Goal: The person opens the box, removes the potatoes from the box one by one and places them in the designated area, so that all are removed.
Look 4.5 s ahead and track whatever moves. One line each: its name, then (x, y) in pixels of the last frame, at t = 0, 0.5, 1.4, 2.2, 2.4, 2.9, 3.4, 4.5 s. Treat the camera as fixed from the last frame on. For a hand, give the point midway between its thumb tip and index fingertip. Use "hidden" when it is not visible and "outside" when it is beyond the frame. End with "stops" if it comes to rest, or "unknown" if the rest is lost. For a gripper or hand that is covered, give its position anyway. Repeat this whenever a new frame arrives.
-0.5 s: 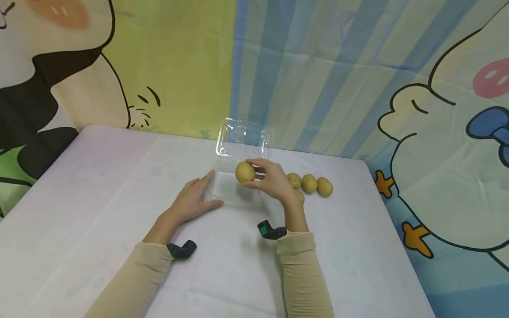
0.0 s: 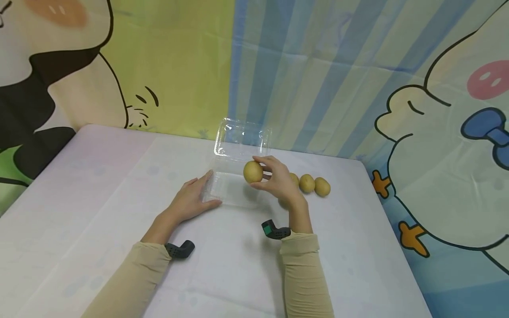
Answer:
yellow potato: (253, 172) (262, 172) (279, 174) (300, 177) (304, 179) (310, 184) (313, 188) (311, 194)
right hand: (249, 172) (258, 173) (275, 174) (297, 177) (301, 179) (309, 184) (311, 189) (309, 193)

